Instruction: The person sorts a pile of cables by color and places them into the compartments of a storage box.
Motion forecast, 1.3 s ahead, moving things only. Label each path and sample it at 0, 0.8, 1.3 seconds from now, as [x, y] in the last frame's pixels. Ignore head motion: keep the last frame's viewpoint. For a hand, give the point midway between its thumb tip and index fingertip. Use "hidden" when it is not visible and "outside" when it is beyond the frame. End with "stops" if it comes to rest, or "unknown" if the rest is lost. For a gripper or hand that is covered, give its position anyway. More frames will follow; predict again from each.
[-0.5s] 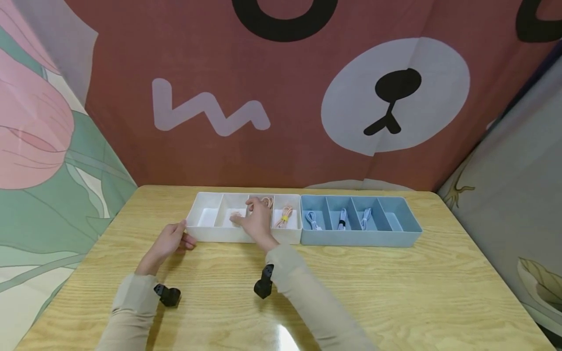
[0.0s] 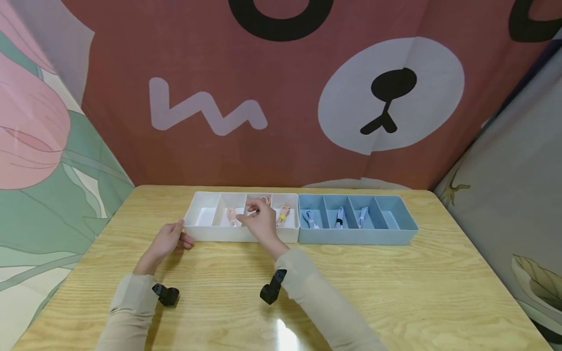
left hand: [188, 226] [183, 219] [203, 224]
right hand: [243, 211] [251, 218] [267, 222]

